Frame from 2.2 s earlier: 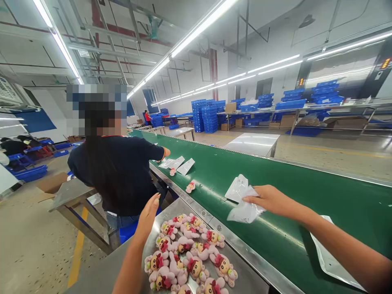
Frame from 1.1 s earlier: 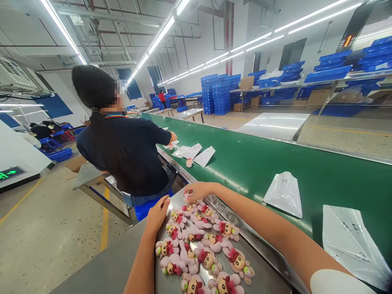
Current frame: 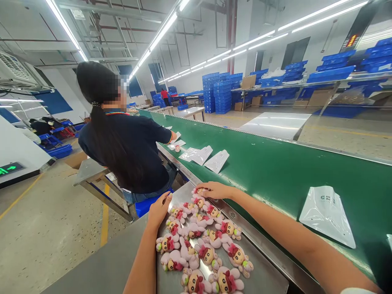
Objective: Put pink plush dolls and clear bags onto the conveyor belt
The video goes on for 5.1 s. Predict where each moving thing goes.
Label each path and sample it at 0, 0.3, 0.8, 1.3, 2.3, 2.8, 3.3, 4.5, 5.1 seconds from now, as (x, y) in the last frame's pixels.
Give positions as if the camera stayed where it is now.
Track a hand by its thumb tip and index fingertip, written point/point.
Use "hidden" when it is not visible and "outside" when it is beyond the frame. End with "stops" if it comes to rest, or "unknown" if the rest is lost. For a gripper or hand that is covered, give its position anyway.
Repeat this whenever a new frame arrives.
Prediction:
pink plush doll: (199, 193) (206, 196) (217, 202) (217, 222) (216, 217) (216, 217) (216, 217) hidden hidden
white plastic pouch: (189, 154) (189, 154) (189, 154) (189, 154) (209, 166) (181, 188) (184, 186) hidden (336, 172)
pink plush doll: (178, 149) (178, 149) (178, 149) (178, 149) (178, 149) (178, 149) (202, 167) hidden hidden
left hand: (170, 196)/(170, 193) (170, 196)/(170, 193) (170, 196)/(169, 193) (170, 196)/(169, 193) (168, 195)/(168, 192) (177, 188)/(176, 181) (177, 189)/(179, 186) (234, 203)/(232, 191) unknown
right hand: (204, 195)/(196, 190) (209, 201)/(203, 191) (219, 205)/(216, 193) (214, 232)/(208, 215) (201, 176)/(202, 176) (184, 169)/(185, 176) (199, 163)/(201, 162) (231, 195)/(231, 206) (253, 170)/(255, 171)

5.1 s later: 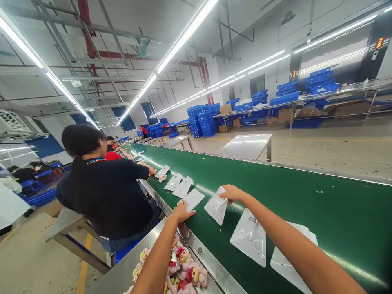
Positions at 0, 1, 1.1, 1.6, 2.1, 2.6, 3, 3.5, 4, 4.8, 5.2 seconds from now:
white plastic pouch: (217, 206) (277, 251) stops
white plastic pouch: hidden (199, 213) (187, 215) (175, 249) (134, 267) (169, 253) (186, 264) (220, 264) (275, 243) (340, 281) (340, 281)
pink plush doll: hidden hidden hidden hidden (172, 245) (182, 216) (195, 230) hidden hidden hidden hidden
pink plush doll: (162, 178) (162, 178) (162, 178) (162, 178) (162, 178) (162, 178) (162, 178) (162, 178) (190, 198) (190, 214) (180, 246)
right hand: (220, 196)/(223, 196) (191, 220)/(192, 221) (190, 216)/(192, 222) (181, 222)/(181, 225) (172, 249)/(181, 248) (186, 202)/(187, 206) (199, 218)/(201, 220) (217, 264)/(224, 272) (270, 219)/(278, 230) (243, 246)/(236, 247) (199, 242)/(196, 246)

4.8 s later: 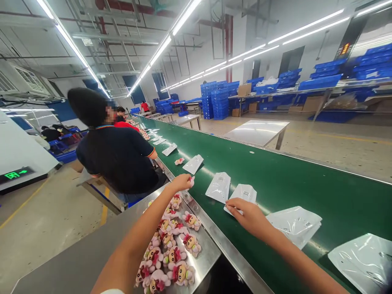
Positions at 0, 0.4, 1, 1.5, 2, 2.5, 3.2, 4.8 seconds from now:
pink plush doll: (191, 181) (180, 202) (177, 201) (177, 201) (177, 201) (177, 201) hidden hidden
pink plush doll: (179, 161) (179, 161) (179, 161) (179, 161) (179, 161) (193, 177) (164, 188) hidden
left hand: (192, 184)/(191, 183) (184, 198)/(184, 195) (130, 206)/(132, 205) (131, 205)/(132, 206) (130, 205)/(132, 206) (132, 205)/(134, 205) (135, 204)/(137, 204) (134, 203)/(138, 201)
right hand: (231, 207)/(225, 208) (196, 202)/(193, 204) (196, 206)/(192, 207) (194, 207)/(190, 209) (194, 207)/(191, 208) (201, 178)/(200, 176) (167, 185)/(171, 185) unknown

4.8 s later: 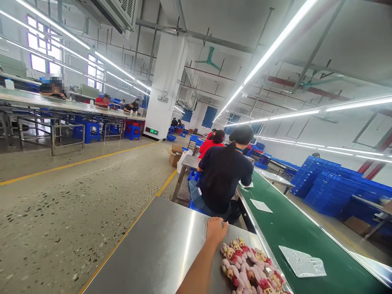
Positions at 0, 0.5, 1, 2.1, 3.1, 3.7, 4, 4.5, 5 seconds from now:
white plastic pouch: (261, 206) (261, 206) (261, 206) (261, 206) (261, 206) (261, 206) (261, 206) (311, 277) (312, 288)

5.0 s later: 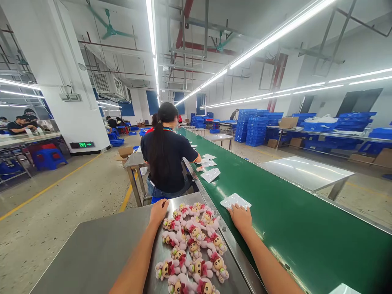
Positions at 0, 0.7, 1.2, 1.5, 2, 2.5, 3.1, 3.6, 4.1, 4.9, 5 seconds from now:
white plastic pouch: (236, 202) (235, 236) (210, 221) (225, 223) (309, 283) hidden (347, 276) hidden hidden hidden hidden
pink plush doll: hidden hidden (215, 225) (222, 224) (256, 221) hidden hidden hidden hidden hidden hidden
white plastic pouch: hidden hidden hidden (228, 176) (228, 176) (228, 176) (228, 176) (240, 177) (242, 189) (249, 235) (251, 245)
pink plush doll: hidden (228, 188) (228, 188) (228, 188) (228, 188) (228, 188) (228, 188) (228, 188) (228, 188) (239, 207) (241, 210)
left hand: (168, 201)/(169, 202) (213, 216)/(217, 199) (203, 210)/(204, 213) (209, 221)/(207, 218) (233, 239)/(226, 233) (270, 277)/(265, 265) (246, 235)/(248, 222) (235, 239)/(241, 228) (224, 212)/(225, 206) (221, 230)/(224, 224) (218, 231)/(222, 224)
right hand: (230, 209)/(231, 207) (235, 206)/(227, 215) (221, 204)/(219, 212) (225, 213)/(224, 214) (261, 210)/(259, 209) (267, 255)/(261, 264) (300, 246)/(309, 256) (226, 187)/(230, 186) unknown

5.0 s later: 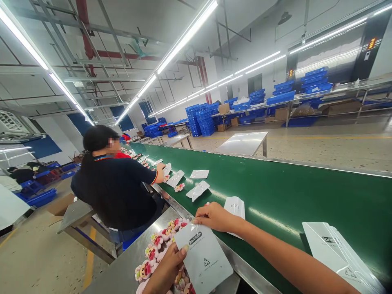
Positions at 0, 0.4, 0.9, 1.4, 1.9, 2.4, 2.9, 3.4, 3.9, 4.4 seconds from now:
white plastic pouch: (203, 256) (192, 243) (210, 243) (234, 245) (258, 252) (302, 235) (308, 210) (337, 231) stops
pink plush doll: (203, 208) (211, 213) (210, 204) (231, 219) (244, 228) hidden hidden hidden hidden hidden
white plastic pouch: (200, 174) (200, 174) (200, 174) (200, 174) (200, 174) (200, 174) (232, 185) (245, 188) (207, 208) (228, 223)
pink plush doll: (179, 188) (179, 188) (179, 188) (179, 188) (179, 188) (179, 188) (179, 188) (179, 188) (179, 188) (240, 195)
left hand: (188, 246)/(195, 231) (189, 230)/(188, 226) (213, 241)/(209, 241) (228, 241)/(224, 238) (241, 248)/(235, 244) (259, 220)/(262, 223) (227, 186)/(219, 184) (234, 185)/(231, 183) (205, 199)/(204, 198) (231, 224)/(226, 222)
right hand: (194, 221)/(197, 224) (205, 197)/(207, 207) (211, 196)/(214, 200) (232, 204)/(234, 211) (243, 211)/(245, 218) (269, 236)/(263, 236) (288, 207)/(297, 219) (249, 185)/(244, 176) (217, 194)/(221, 201) (238, 191)/(237, 192)

